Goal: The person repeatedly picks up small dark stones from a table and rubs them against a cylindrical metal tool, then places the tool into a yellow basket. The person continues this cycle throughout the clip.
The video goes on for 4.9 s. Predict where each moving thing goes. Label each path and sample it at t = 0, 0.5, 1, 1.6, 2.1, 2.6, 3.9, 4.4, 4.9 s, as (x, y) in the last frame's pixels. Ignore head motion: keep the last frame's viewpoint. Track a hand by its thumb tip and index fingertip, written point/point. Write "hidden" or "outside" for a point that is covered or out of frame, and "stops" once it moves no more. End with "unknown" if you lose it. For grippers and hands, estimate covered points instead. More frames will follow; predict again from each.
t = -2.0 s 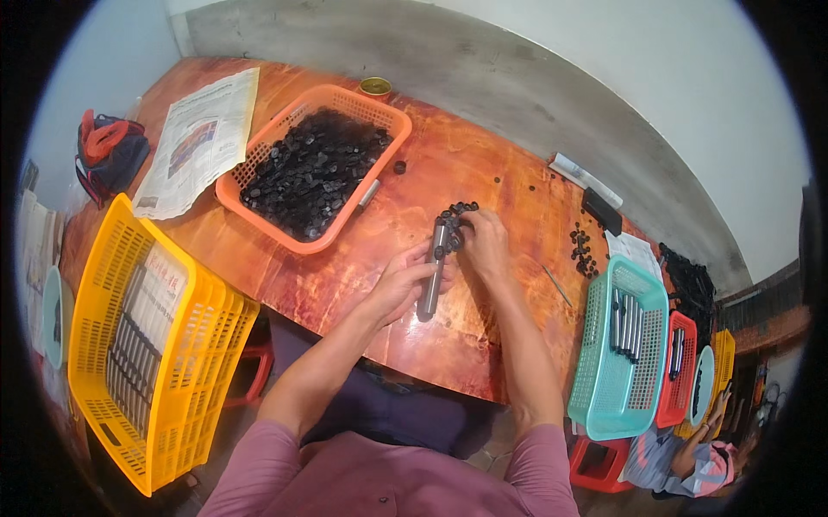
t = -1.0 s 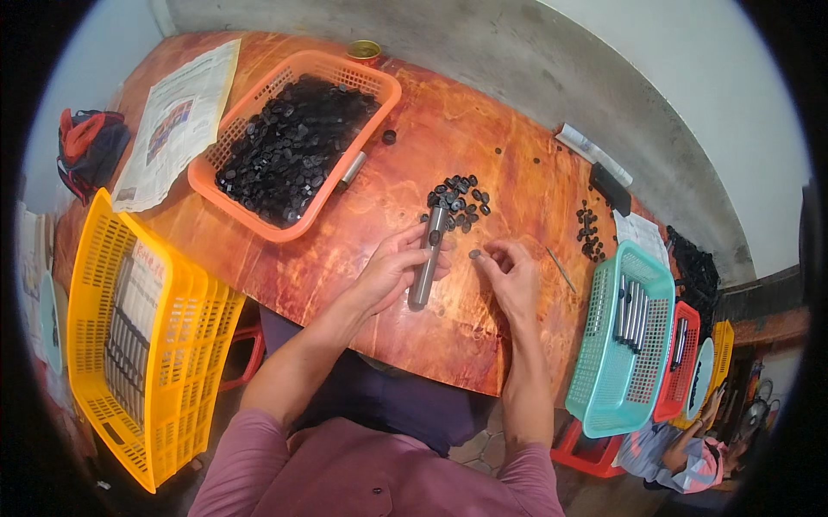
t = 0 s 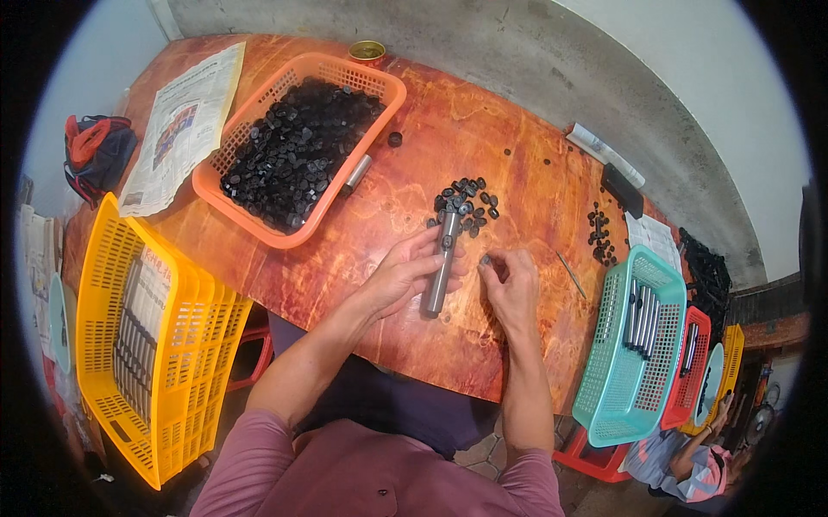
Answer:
gray metal tube: (441, 265) (448, 272) (434, 277) (429, 283) (435, 282) (431, 282) (442, 301) stops
small black oval piece: (486, 260) (462, 260) hidden hidden hidden hidden hidden hidden hidden
left hand: (446, 255)/(453, 229) (452, 271)/(459, 235) (443, 252)/(452, 236) (450, 249)/(456, 264) (460, 264)/(465, 269) (446, 283)/(454, 274) (448, 315)/(462, 293) stops
right hand: (483, 268)/(492, 254) (463, 269)/(470, 251) (447, 276)/(453, 257) (465, 257)/(467, 243) (472, 252)/(473, 235) (472, 263)/(476, 238) (482, 315)/(484, 301) (483, 317)/(486, 305) (471, 258)/(479, 263)

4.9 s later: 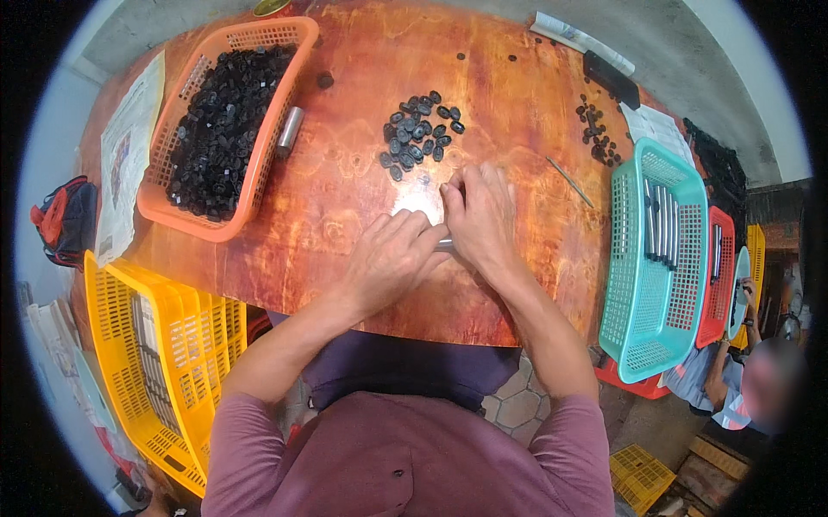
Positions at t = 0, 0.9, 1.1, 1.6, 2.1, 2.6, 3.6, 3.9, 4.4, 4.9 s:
gray metal tube: (426, 244) (432, 257) (434, 254) (433, 240) (440, 237) (410, 203) (407, 237) (100, 272) (147, 314) (151, 321)
left hand: (439, 258)/(443, 230) (424, 273)/(432, 244) (429, 267)/(437, 237) (431, 256)/(434, 229) (453, 258)/(451, 227) (429, 214)/(420, 188) (366, 269)/(360, 261) (110, 291)/(87, 272) (153, 321)/(148, 320) (154, 330)/(148, 325)
right hand: (444, 187)/(456, 189) (441, 196)/(451, 194) (444, 192)/(454, 190) (452, 176)/(457, 181) (469, 173)/(458, 183) (434, 221)/(422, 201) (469, 187)/(451, 188) (478, 183)/(457, 190) (481, 184)/(471, 193) (484, 188)/(481, 196)

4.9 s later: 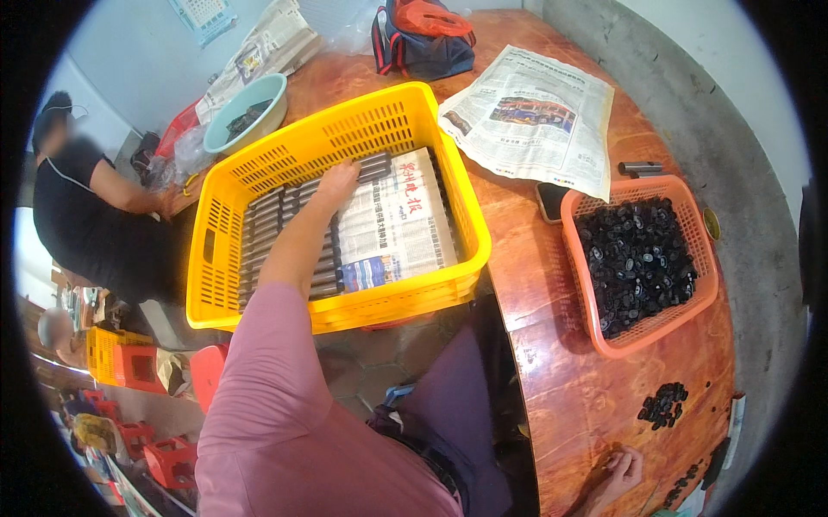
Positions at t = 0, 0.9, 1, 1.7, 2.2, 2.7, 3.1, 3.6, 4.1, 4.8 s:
gray metal tube: outside outside outside outside outside outside hidden (614, 433) (610, 430) (611, 426)
left hand: (352, 181)/(353, 172) (380, 185)/(362, 157) (373, 179)/(356, 153) (455, 122)/(465, 79) (587, 436)/(617, 420) (590, 449)/(612, 434) (590, 455)/(613, 438) (609, 433)/(628, 401) (608, 439)/(627, 402) (616, 423)/(631, 397)
right hand: (629, 451)/(621, 451) (613, 455)/(612, 451) (610, 452)/(608, 449) (578, 442)/(591, 440) outside outside unknown

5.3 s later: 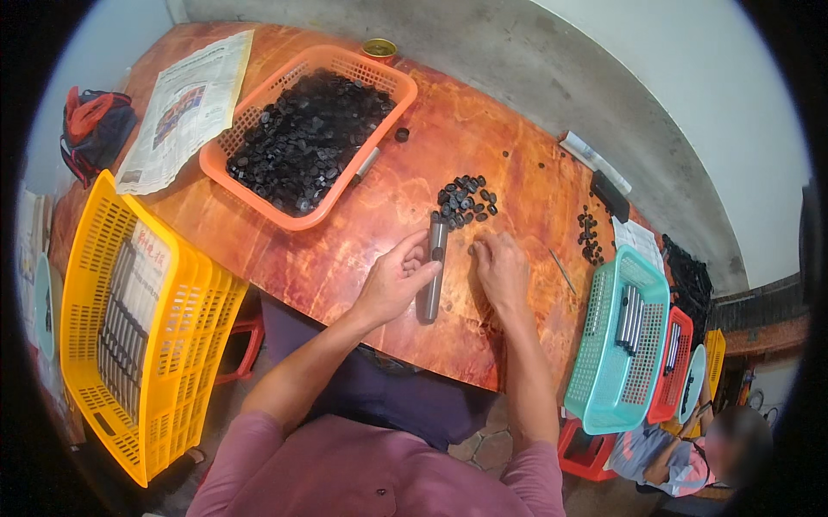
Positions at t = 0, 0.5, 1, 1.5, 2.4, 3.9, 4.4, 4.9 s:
gray metal tube: (433, 269) (432, 266) (435, 267) (436, 273) (425, 292) (436, 283) (441, 281) (443, 285)
small black oval piece: (472, 249) (476, 247) (475, 251) (447, 258) hidden hidden hidden hidden
left hand: (436, 266)/(431, 233) (431, 270)/(425, 227) (434, 272)/(427, 228) (438, 279)/(435, 233) (433, 274)/(442, 262) (447, 292)/(456, 271) (448, 295)/(458, 275) (449, 301)/(458, 279)
right hand: (480, 242)/(482, 237) (474, 252)/(482, 242) (471, 257)/(480, 245) (448, 266)/(454, 251) (440, 290)/(445, 274) (478, 276)/(474, 265) (475, 295)/(477, 280) (473, 301)/(478, 287)

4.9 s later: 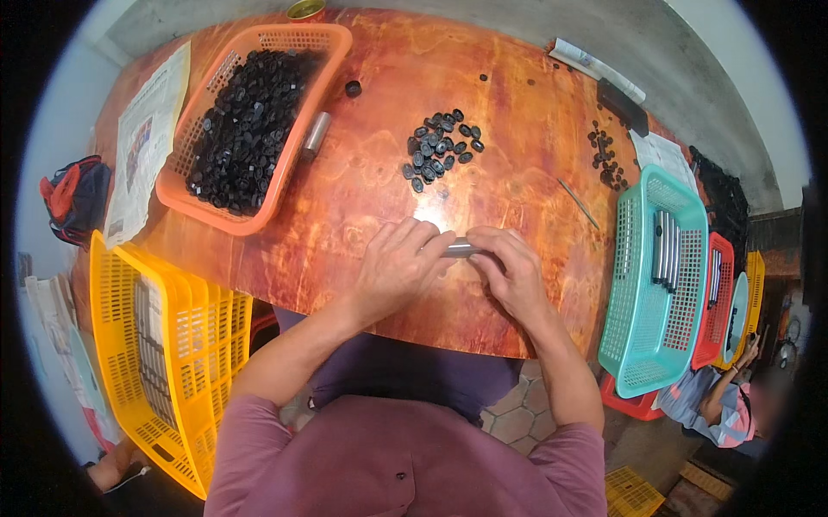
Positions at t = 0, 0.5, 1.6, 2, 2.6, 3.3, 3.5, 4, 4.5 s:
gray metal tube: (431, 248) (435, 249) (435, 245) (440, 250) (441, 215) (443, 225) (453, 228) (458, 269) (438, 212)
left hand: (446, 263)/(450, 236) (448, 266)/(453, 244) (444, 258)/(447, 228) (452, 260)/(454, 242) (455, 233)/(451, 186) (483, 203)/(479, 192) (492, 207)/(483, 233) (503, 265)/(471, 293) (393, 224)/(390, 192)
right hand: (474, 257)/(476, 240) (459, 200)/(468, 200) (481, 191)/(479, 196) (494, 186)/(484, 195) (429, 244)/(437, 208) (427, 235)/(438, 221) (435, 232)/(443, 219) (422, 291)/(424, 256) (435, 244)/(439, 223)

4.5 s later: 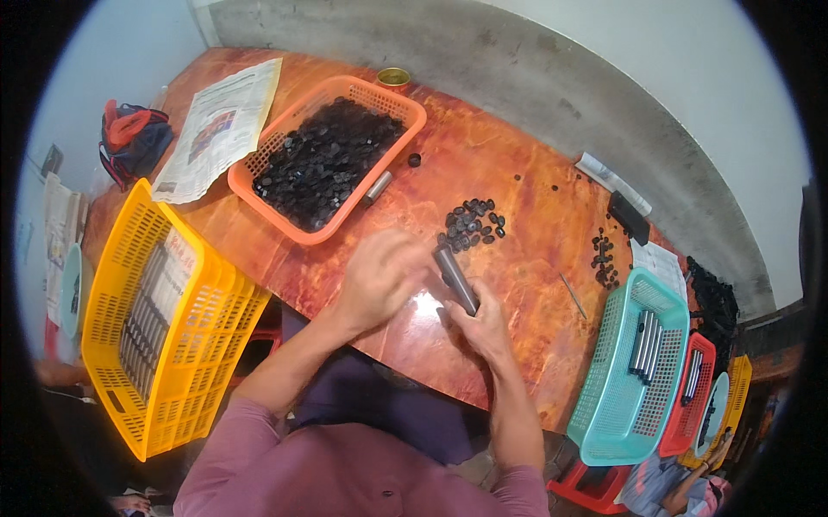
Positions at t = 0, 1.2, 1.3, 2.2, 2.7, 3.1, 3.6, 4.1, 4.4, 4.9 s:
gray metal tube: (455, 279) (325, 247) (211, 204) (168, 282) stops
left hand: (422, 275)/(427, 249) (312, 262)/(308, 244) (213, 229)/(204, 207) (170, 287)/(163, 280) (161, 300)/(157, 291) (161, 302)/(156, 299) (169, 292)/(162, 284) stops
right hand: (447, 304)/(453, 289) (493, 276)/(483, 277) (487, 280)/(480, 280) (474, 286)/(479, 284) (475, 287)/(478, 286) (486, 288)/(489, 290) stops

